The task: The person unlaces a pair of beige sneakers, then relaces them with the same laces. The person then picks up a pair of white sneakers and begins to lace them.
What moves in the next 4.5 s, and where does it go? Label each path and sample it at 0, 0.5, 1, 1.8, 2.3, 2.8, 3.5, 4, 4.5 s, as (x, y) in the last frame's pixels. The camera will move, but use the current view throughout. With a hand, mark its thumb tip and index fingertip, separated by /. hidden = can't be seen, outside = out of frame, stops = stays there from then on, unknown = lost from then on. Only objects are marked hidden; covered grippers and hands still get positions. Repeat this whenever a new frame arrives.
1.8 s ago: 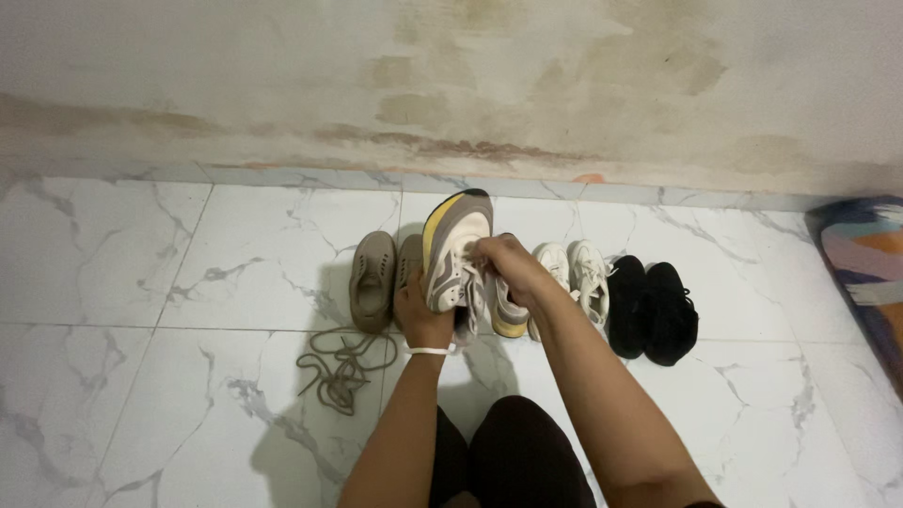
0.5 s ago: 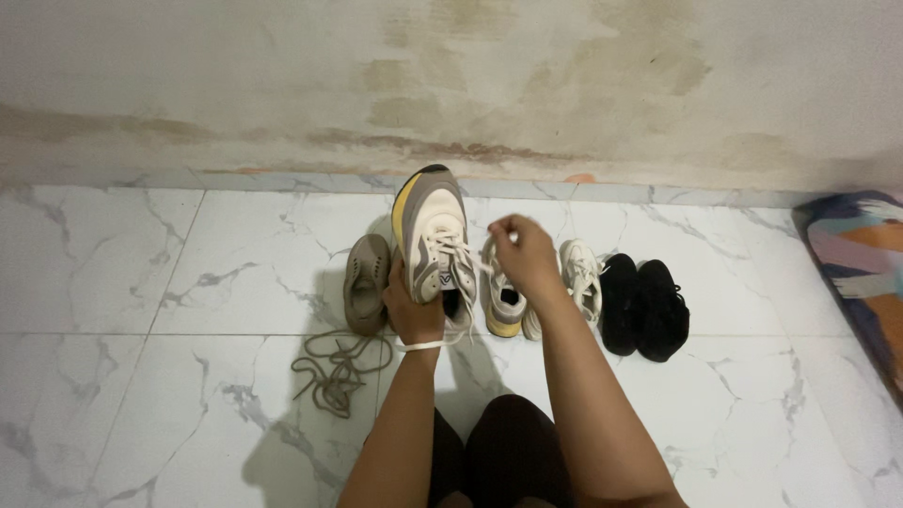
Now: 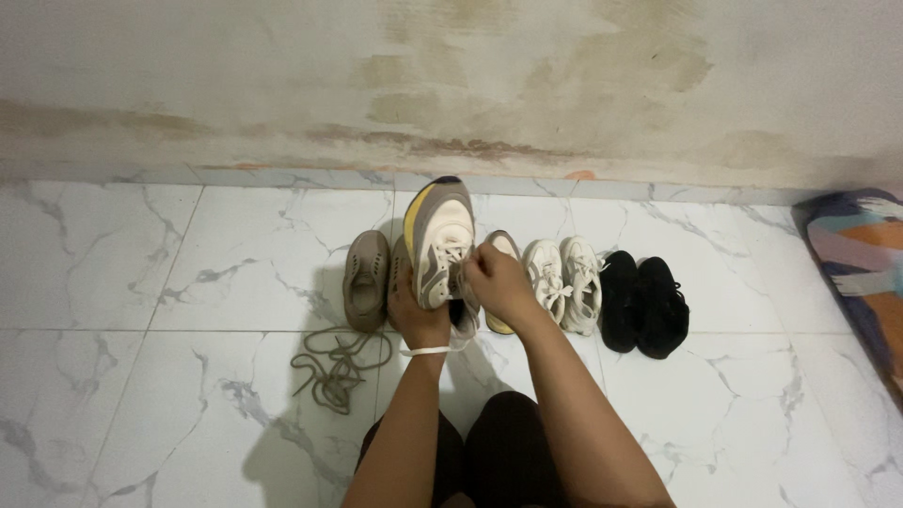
beige and grey sneaker with yellow sole: (442, 257) (444, 250) (443, 252) (448, 242) (441, 236) (436, 235) (444, 234) (435, 233) (420, 235)
white shoelace: (454, 264) (456, 259) (454, 256) (460, 245) (454, 236) (451, 245) (458, 250) (476, 265) (451, 260)
left hand: (443, 289)/(406, 263) (445, 283)/(407, 260) (447, 286)/(413, 262) (449, 280)/(418, 254) (444, 275)/(410, 251) (446, 268)/(406, 252) (457, 269)/(410, 245) (441, 269)/(402, 247) (432, 269)/(396, 254)
right hand: (467, 263)/(477, 270) (462, 249)/(481, 262) (466, 251)/(473, 255) (471, 243)/(489, 271) (467, 243)/(481, 249) (463, 252)/(477, 261) (482, 242)/(491, 258) (510, 225)/(499, 237) (466, 285)/(475, 291)

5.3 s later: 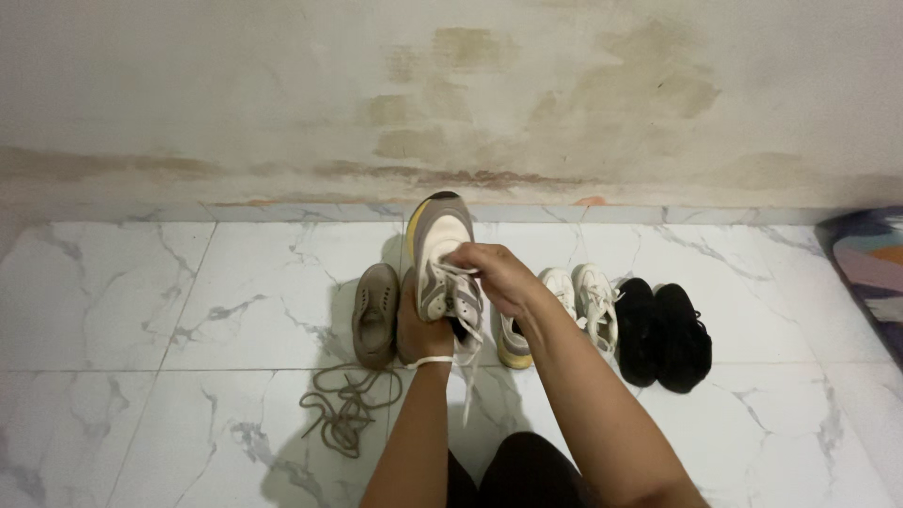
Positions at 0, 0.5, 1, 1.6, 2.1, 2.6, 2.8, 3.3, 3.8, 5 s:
beige and grey sneaker with yellow sole: (444, 274) (432, 272) (441, 269) (439, 267) (445, 262) (438, 259) (444, 263) (444, 261) (446, 255) (454, 268)
white shoelace: (456, 286) (450, 285) (449, 280) (443, 305) (456, 293) (453, 281) (459, 279) (457, 269) (456, 270) (455, 287)
right hand: (454, 252)/(444, 265) (451, 263)/(450, 280) (451, 303)/(445, 309) (462, 356)/(451, 365) (437, 262)/(455, 269) (450, 314)/(465, 322) (467, 263)/(482, 264) (465, 271)/(464, 260) (448, 285)/(446, 284) (455, 290)/(464, 291)

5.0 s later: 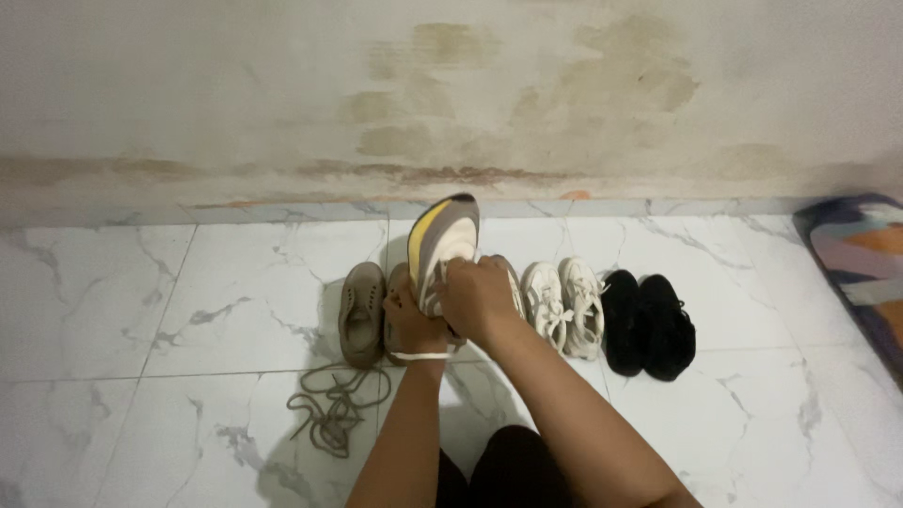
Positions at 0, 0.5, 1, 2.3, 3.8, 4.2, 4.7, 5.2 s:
beige and grey sneaker with yellow sole: (443, 264) (433, 260) (425, 252) (442, 255) (448, 267) (443, 267) (438, 271) (454, 275)
white shoelace: (444, 282) (449, 272) (428, 273) (431, 304) (420, 296) (428, 288) (436, 282) (441, 288)
left hand: (445, 290)/(405, 273) (438, 289)/(401, 269) (442, 292)/(410, 271) (446, 285)/(418, 275) (446, 299)/(434, 283) (448, 309)/(438, 289) (444, 310)/(423, 296) (444, 319)/(436, 297)
right hand: (445, 285)/(454, 286) (453, 265)/(450, 252) (408, 315)/(413, 316) (441, 264)/(461, 282) (416, 349)/(416, 335) (453, 286)/(456, 273) (472, 290)/(481, 293) (457, 297)/(463, 296)

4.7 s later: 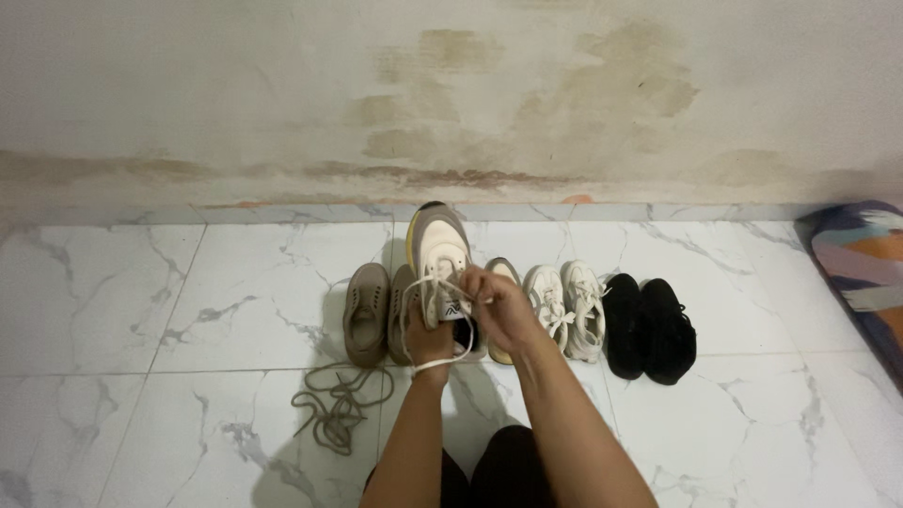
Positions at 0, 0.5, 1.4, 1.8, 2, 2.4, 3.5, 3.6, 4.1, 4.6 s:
beige and grey sneaker with yellow sole: (440, 274) (456, 277) (457, 284) (451, 288) (448, 283) (455, 286) (457, 298) (454, 295) (450, 285) (456, 285)
white shoelace: (439, 285) (443, 290) (447, 297) (449, 302) (447, 298) (450, 297) (462, 343) (463, 343) (437, 299) (439, 301)
left hand: (446, 312)/(425, 298) (446, 321)/(438, 300) (458, 319)/(440, 306) (456, 322)/(437, 313) (455, 322)/(427, 306) (458, 318)/(438, 306) (452, 330)/(430, 309) (451, 329)/(432, 309) (450, 329)/(438, 307) (454, 331)/(441, 310)
right hand: (474, 292)/(483, 296) (459, 299)/(465, 299) (447, 327)/(460, 332) (446, 319)/(457, 316) (450, 325)/(456, 317) (455, 320)/(458, 308) (488, 412)/(493, 410) (482, 343)/(490, 344) (454, 312)/(457, 299) (462, 312)/(459, 299)

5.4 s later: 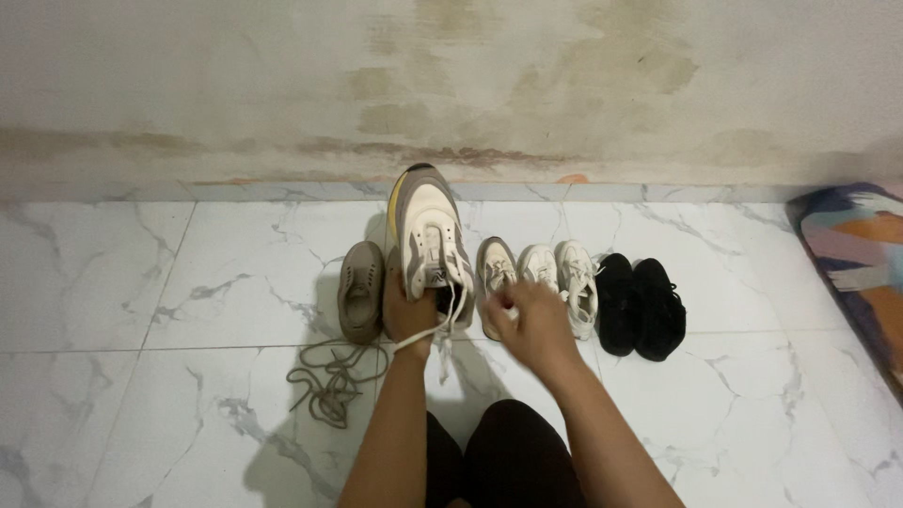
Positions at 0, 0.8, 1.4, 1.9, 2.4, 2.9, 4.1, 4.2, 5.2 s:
beige and grey sneaker with yellow sole: (430, 248) (418, 285) (449, 289) stops
beige and grey sneaker with yellow sole: (495, 279) (495, 279) (495, 279) (495, 279) (495, 279) (495, 279) (508, 251) (511, 253) (520, 233)
white shoelace: (454, 308) hidden (488, 444) (487, 429) (483, 427) hidden (403, 428) (402, 425) (352, 395)
left hand: (432, 279)/(403, 263) (421, 310)/(390, 302) (449, 319)/(440, 308) (448, 324)/(439, 314) (449, 329)/(443, 321) (443, 343)/(437, 339) (354, 438)/(334, 418) (382, 433)/(353, 410) (516, 317)/(493, 299)
right hand: (486, 303)/(498, 309) (675, 337)/(639, 357) (493, 448)/(502, 427) (506, 466)/(504, 449) (507, 451)/(505, 447) (471, 410)/(471, 404) (501, 349)/(511, 330) (505, 348)/(511, 333) (505, 355)/(505, 346)

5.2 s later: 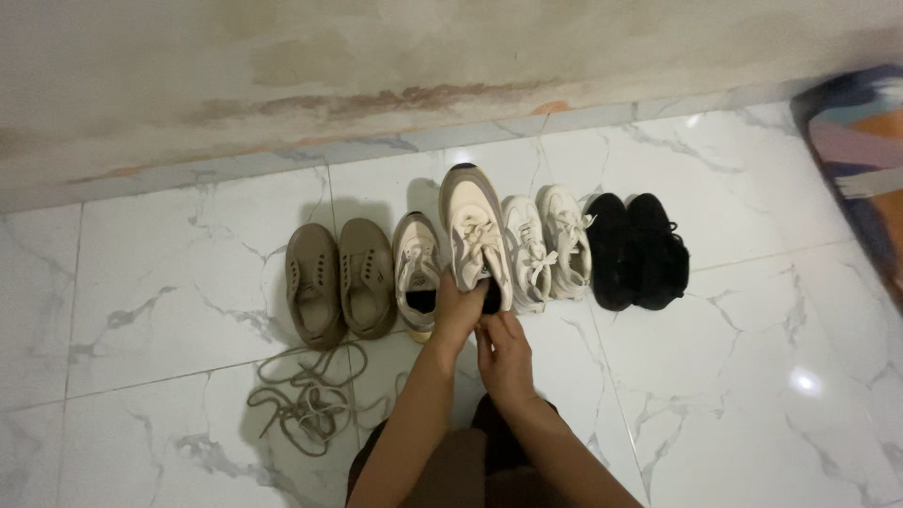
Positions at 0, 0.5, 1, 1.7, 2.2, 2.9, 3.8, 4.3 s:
beige and grey sneaker with yellow sole: (474, 240) (480, 234) (451, 229) (451, 214) (441, 212) (438, 223) (439, 218) (458, 221)
white shoelace: (476, 240) (481, 239) (474, 242) (477, 259) (460, 253) (468, 311) (441, 261) (447, 261)
left hand: (489, 280)/(461, 262) (477, 272)/(468, 256) (455, 263)/(445, 258) (449, 248)/(442, 238) (443, 251)/(436, 236) (433, 262)/(426, 250) (442, 255)/(435, 262) (432, 255)/(446, 253)
right hand: (481, 328)/(479, 319) (503, 234)/(498, 237) (517, 218)/(517, 218) (505, 226)/(507, 222) (486, 243)/(490, 235) (573, 216)/(554, 226) (470, 253)/(469, 233) (481, 259)/(482, 253)

